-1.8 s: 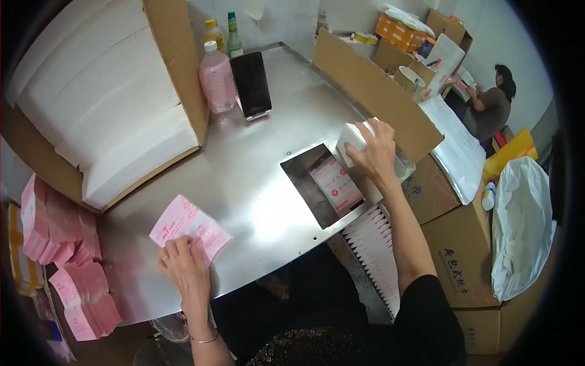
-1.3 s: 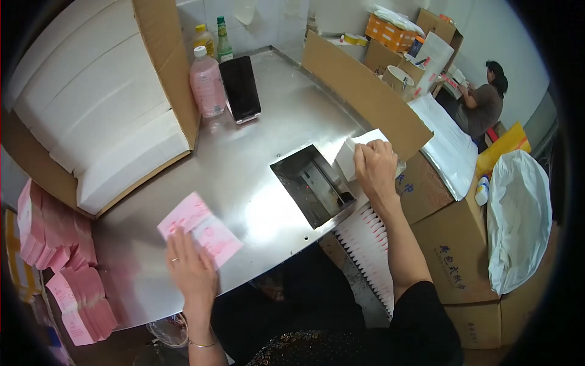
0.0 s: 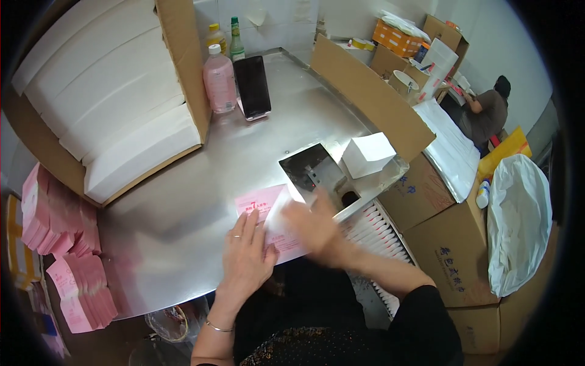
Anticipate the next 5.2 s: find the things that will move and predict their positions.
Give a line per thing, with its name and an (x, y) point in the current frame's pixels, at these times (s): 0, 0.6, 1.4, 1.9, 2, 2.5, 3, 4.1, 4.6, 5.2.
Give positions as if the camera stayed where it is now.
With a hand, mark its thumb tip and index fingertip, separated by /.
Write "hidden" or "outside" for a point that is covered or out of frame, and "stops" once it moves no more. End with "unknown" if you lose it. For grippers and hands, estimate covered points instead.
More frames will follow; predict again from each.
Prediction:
pink printed tissue wrapper: (271, 224) (262, 223) (275, 226) (277, 196) (293, 193) hidden hidden hidden hidden hidden
stack of pink wrappers: (72, 294) (72, 294) (72, 294) (72, 294) (72, 294) (72, 294) (77, 298) (201, 264) (210, 261) (213, 258)
folded white tissue: (282, 210) (249, 219) (279, 244) hidden hidden hidden hidden hidden hidden hidden
left hand: (269, 247)/(262, 221) (273, 239)/(256, 213) (278, 243)/(266, 226) (275, 244)/(270, 207) (257, 257)/(254, 227) (138, 266)/(115, 242) (98, 288)/(53, 258) (190, 243)/(192, 239) (197, 240)/(198, 240) (196, 240)/(199, 242)
right hand: (295, 228)/(286, 214) (360, 155)/(365, 146) (376, 156)/(373, 144) (274, 202)/(273, 194) (291, 190)/(287, 184) (304, 214)/(299, 207) (288, 215)/(284, 208) (228, 268)/(224, 264) (235, 270)/(229, 264) (232, 272)/(225, 271)

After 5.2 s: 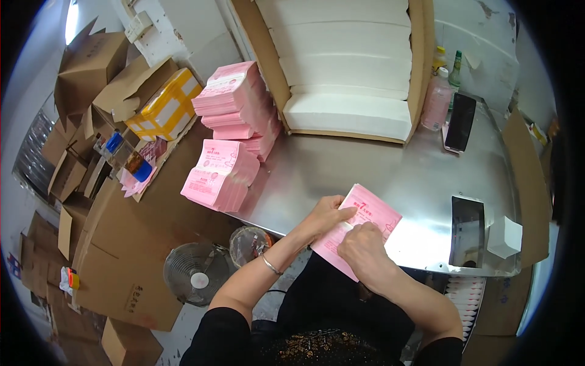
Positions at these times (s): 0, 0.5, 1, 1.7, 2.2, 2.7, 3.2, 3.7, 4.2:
stack of pink wrappers: (356, 231) (355, 232) (356, 233) (346, 215) (335, 192) (335, 192) (330, 183) (352, 184) (352, 184)
pink printed tissue wrapper: hidden hidden hidden hidden hidden hidden hidden (337, 182) (410, 228)
folded white tissue: hidden hidden hidden hidden hidden hidden (512, 230) (511, 228) (408, 234)
left hand: (356, 209)/(353, 212) (354, 210)/(352, 213) (353, 211)/(347, 211) (334, 192)/(337, 193) (320, 278)/(327, 260) (254, 248)/(249, 242) (352, 209)/(352, 187) (320, 191)/(321, 187) (398, 256)/(410, 223)
right hand: (360, 252)/(356, 247) (363, 248)/(361, 241) (359, 253)/(359, 245) (351, 269)/(359, 269) (319, 269)/(313, 268) (342, 290)/(337, 286) (495, 243)/(501, 235) (503, 234)/(502, 236) (402, 250)/(407, 237)

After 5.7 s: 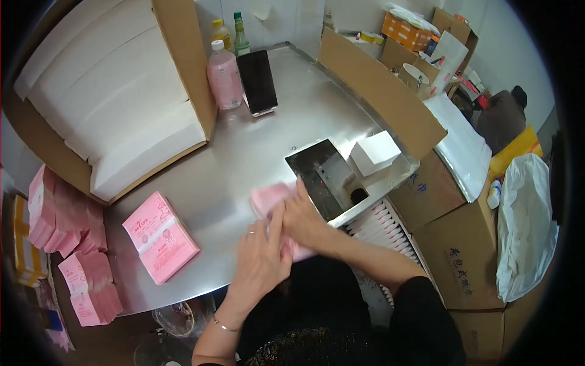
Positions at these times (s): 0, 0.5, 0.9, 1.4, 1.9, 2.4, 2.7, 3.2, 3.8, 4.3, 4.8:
pink printed tissue wrapper: (283, 220) (329, 174) (329, 174) hidden hidden hidden hidden hidden hidden hidden hidden
pink printed tissue wrapper: hidden (160, 231) (183, 238) (279, 213) (280, 222) (287, 216) (306, 187) (344, 182) hidden hidden hidden
pink printed tissue wrapper: hidden hidden hidden hidden hidden hidden hidden (166, 240) (275, 216) (257, 216) (276, 226)
folded white tissue: (378, 147) (378, 147) (378, 142) (331, 176) (267, 217) hidden hidden hidden hidden hidden hidden
folded white tissue: hidden hidden hidden (379, 148) (378, 146) (288, 242) hidden hidden hidden hidden hidden
folded white tissue: hidden hidden hidden hidden hidden (376, 152) (376, 152) (378, 147) (317, 183) (250, 220) hidden
folded white tissue: hidden hidden hidden hidden hidden hidden hidden hidden (376, 152) (378, 148) (283, 248)
left hand: (284, 248)/(275, 208) (180, 261)/(177, 256) (185, 251)/(182, 238) (285, 246)/(270, 213) (289, 237)/(276, 211) (281, 244)/(276, 210) (258, 256)/(261, 225) (157, 254)/(155, 244) (288, 248)/(268, 211) (270, 229)/(250, 206) (272, 244)/(266, 214)
right hand: (278, 223)/(269, 210) (352, 172)/(355, 165) (375, 155)/(374, 153) (276, 227)/(274, 217) (368, 157)/(371, 153) (295, 250)/(286, 237) (308, 184)/(306, 174) (366, 157)/(371, 156) (273, 233)/(268, 219) (367, 163)/(370, 157) (292, 257)/(281, 244)

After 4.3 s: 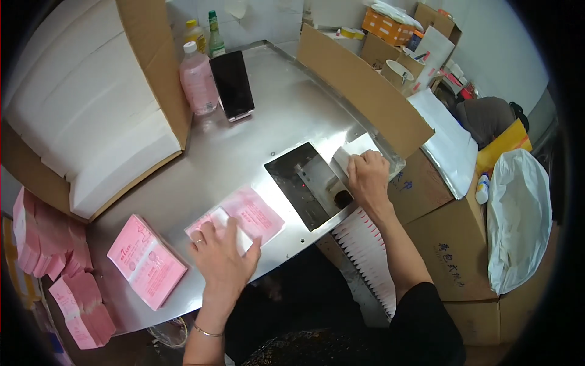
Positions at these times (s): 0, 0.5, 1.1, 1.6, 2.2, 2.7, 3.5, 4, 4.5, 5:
pink printed tissue wrapper: (236, 226) (257, 235) (304, 186) (327, 191) hidden hidden hidden hidden hidden hidden
pink printed tissue wrapper: hidden hidden (145, 259) (236, 239) (255, 229) (268, 220) (297, 181) (324, 185) hidden hidden
pink printed tissue wrapper: hidden hidden hidden hidden hidden hidden (148, 263) (169, 257) (269, 236) (241, 236)
folded white tissue: (361, 146) (265, 262) hidden hidden hidden hidden hidden hidden hidden hidden
folded white tissue: hidden (356, 154) (356, 154) (355, 145) (239, 216) hidden hidden hidden hidden hidden
folded white tissue: hidden hidden hidden hidden hidden hidden (358, 159) (354, 149) (309, 178) (228, 229)
left hand: (251, 239)/(228, 217) (255, 254)/(245, 225) (181, 281)/(178, 268) (224, 256)/(227, 235) (255, 246)/(245, 219) (274, 240)/(254, 222) (238, 277)/(239, 263) (172, 271)/(164, 256) (266, 261)/(267, 235) (262, 247)/(245, 219)
right hand: (349, 163)/(352, 156) (276, 268)/(264, 256) (322, 186)/(326, 184) (356, 157)/(355, 148) (292, 216)/(291, 204) (354, 157)/(354, 146) (310, 194)/(311, 194) (346, 160)/(349, 161) (320, 198)/(313, 181) (287, 220)/(284, 213)

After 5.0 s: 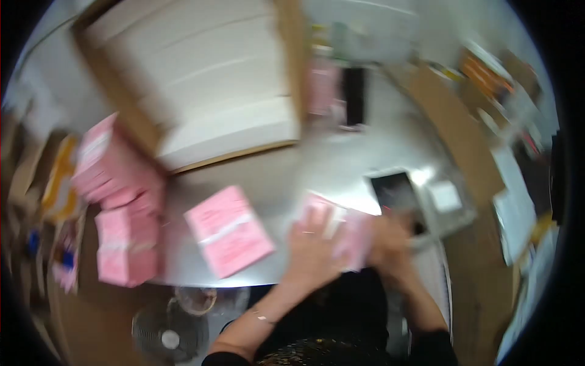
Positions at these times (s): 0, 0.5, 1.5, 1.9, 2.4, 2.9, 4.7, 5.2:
pink printed tissue wrapper: (336, 232) (353, 222) (381, 208) hidden hidden hidden hidden hidden
long block of white tissues: hidden hidden hidden hidden hidden outside outside (332, 138)
left hand: (348, 250)/(346, 219) (369, 250)/(350, 221) (348, 260)/(355, 228) (290, 241)/(278, 220) (281, 242)/(267, 214) (201, 224)/(190, 198) (141, 25)/(120, 7) (274, 189)/(261, 154)
right hand: (380, 234)/(380, 227) (454, 201)/(456, 202) (387, 208)/(384, 203) (442, 201)/(448, 196) (451, 204)/(458, 198) (416, 188)/(420, 177) outside (383, 161)/(401, 135)

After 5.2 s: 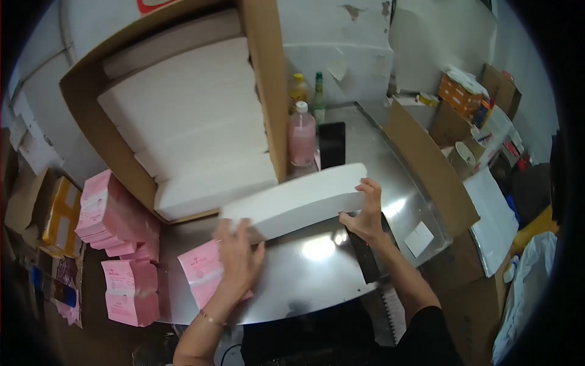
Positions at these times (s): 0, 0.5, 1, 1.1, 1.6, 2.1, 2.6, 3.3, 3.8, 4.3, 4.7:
long block of white tissues: (294, 201) (306, 206) (305, 199) (302, 200) (302, 213) (296, 215) (284, 218) (279, 225) (325, 190) (332, 187) (321, 184)
thin white tissue sheet: hidden hidden hidden hidden hidden hidden hidden (418, 175) (412, 176) (411, 174) (490, 233)
left hand: (249, 247)/(235, 221) (260, 221)/(247, 210) (255, 212)/(224, 194) (258, 212)/(229, 195) (254, 246)/(242, 228) (258, 230)/(236, 205) (258, 227)/(237, 212) (284, 237)/(254, 201) (325, 187)/(323, 189) (332, 185)/(330, 186) (316, 181)/(316, 184)
right hand: (343, 211)/(358, 188) (356, 189)/(361, 182) (352, 184)/(365, 165) (345, 188)/(356, 168) (351, 221)/(360, 205) (335, 235)/(337, 204) (378, 209)/(377, 192) (351, 213)/(347, 194) (417, 192)/(414, 188) (423, 187)/(422, 185) (503, 245)/(500, 243)

